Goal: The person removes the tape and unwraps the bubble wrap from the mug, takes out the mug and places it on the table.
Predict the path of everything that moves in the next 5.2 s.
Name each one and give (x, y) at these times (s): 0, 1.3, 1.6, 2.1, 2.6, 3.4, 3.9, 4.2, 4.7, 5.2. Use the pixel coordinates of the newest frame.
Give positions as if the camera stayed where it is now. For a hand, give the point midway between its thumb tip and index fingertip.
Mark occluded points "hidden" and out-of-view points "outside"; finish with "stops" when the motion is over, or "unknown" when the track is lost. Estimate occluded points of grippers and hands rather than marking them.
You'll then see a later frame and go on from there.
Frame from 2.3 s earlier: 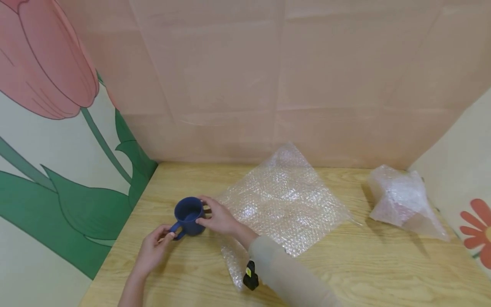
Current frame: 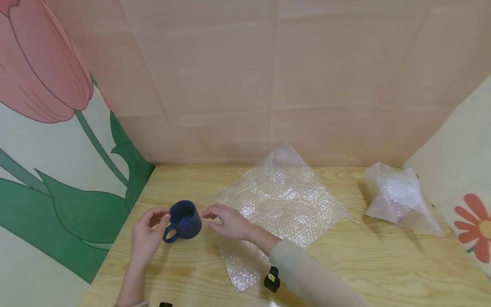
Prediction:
left hand: (177, 214) (229, 192) (246, 189) (272, 189) (289, 187) (304, 188) (316, 192) (320, 196) (329, 200) (348, 206)
right hand: (214, 221) (281, 204) (298, 201) (328, 193) (363, 182) (417, 174) (426, 181) (425, 187) (423, 189) (422, 197)

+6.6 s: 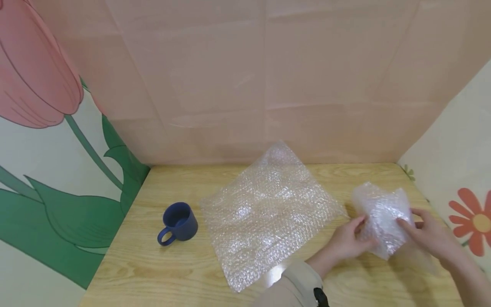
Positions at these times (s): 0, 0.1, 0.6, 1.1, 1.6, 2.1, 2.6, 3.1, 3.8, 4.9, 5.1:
pink mug in bubble wrap: (386, 219) (387, 220) (389, 222) (388, 213) (371, 200) (347, 194) (326, 192) (304, 190) (280, 194) (267, 198) (267, 199)
left hand: (382, 227) (382, 228) (386, 230) (384, 221) (368, 208) (346, 202) (325, 199) (304, 197) (280, 200) (266, 204) (265, 204)
right hand: (414, 215) (415, 216) (418, 218) (418, 209) (398, 195) (372, 188) (349, 186) (327, 185) (302, 189) (292, 191) (293, 190)

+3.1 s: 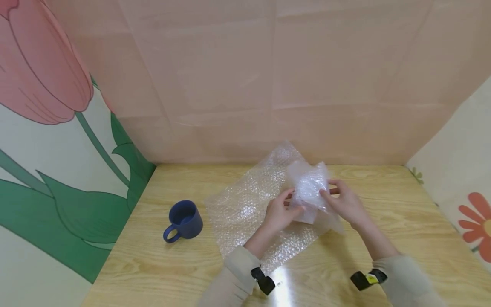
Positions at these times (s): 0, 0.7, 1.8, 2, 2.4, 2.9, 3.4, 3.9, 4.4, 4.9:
pink mug in bubble wrap: (310, 191) (286, 194) (273, 198) stops
left hand: (310, 198) (286, 200) (271, 204) (270, 204) (266, 200) (269, 193) stops
right hand: (333, 186) (308, 189) (298, 191) (299, 190) (300, 191) (298, 191) (296, 186) (297, 189) stops

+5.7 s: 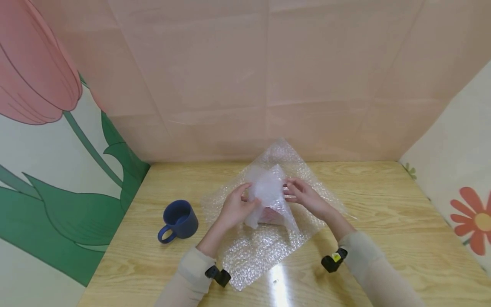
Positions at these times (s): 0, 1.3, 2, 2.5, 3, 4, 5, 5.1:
left hand: (265, 192) (251, 195) (231, 195) (220, 194) (214, 196) (249, 196) (266, 198) (265, 198)

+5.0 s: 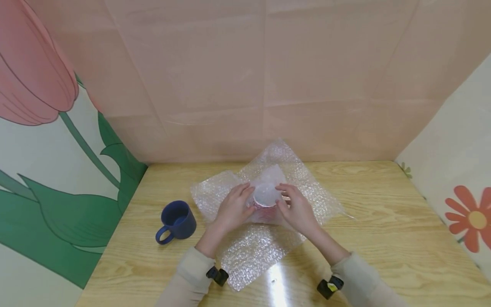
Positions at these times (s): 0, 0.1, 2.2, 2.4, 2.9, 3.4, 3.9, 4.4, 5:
right hand: (287, 195) (289, 195) (343, 211) (346, 213) (354, 198) (327, 186) (303, 186) (293, 187) (293, 184)

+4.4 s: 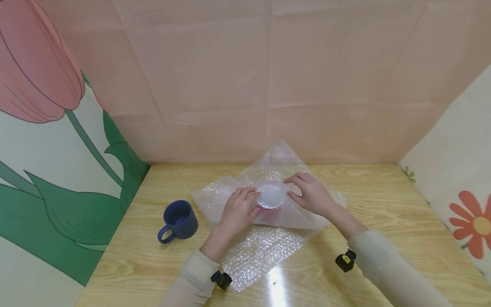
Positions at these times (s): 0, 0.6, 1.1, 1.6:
right hand: (295, 188) (295, 186) (295, 178) (294, 167)

